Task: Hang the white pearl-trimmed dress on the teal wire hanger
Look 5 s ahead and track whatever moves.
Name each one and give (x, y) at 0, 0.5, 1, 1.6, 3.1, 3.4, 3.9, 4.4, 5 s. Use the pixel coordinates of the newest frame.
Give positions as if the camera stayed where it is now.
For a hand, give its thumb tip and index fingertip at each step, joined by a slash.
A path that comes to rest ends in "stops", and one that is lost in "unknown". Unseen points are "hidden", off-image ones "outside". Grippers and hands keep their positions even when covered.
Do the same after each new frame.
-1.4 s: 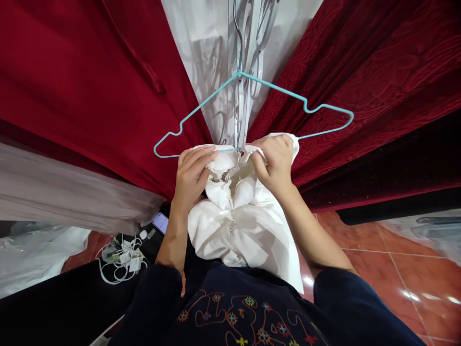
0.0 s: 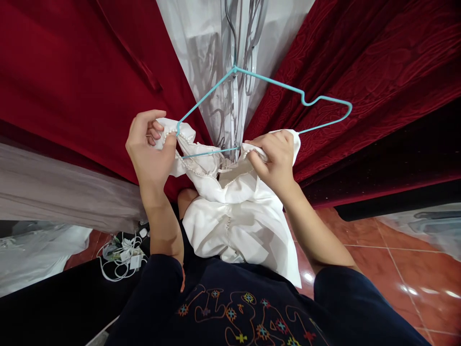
left hand: (170, 138)/(167, 115) (220, 151)/(232, 147) (219, 152)/(234, 149) (215, 153)/(232, 150) (220, 150)/(231, 148) (195, 147)/(192, 134) (164, 138)/(164, 123) (140, 140)/(141, 136) (166, 168)/(165, 166)
right hand: (250, 148)/(246, 149) (249, 148)/(245, 147) (312, 142)/(308, 153) (355, 88)/(373, 110) (236, 150)/(235, 147) (236, 148)/(234, 148) (237, 148)/(237, 148) (236, 148)/(236, 148) (233, 148)/(233, 148)

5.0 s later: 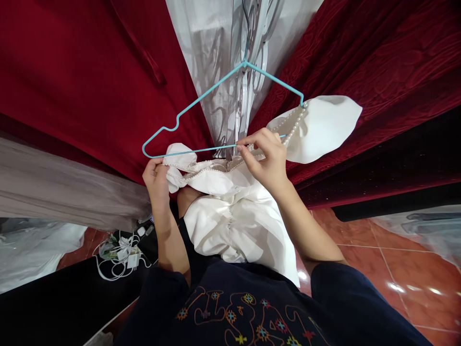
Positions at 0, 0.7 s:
left hand: (168, 165)/(167, 163) (212, 154)/(219, 142)

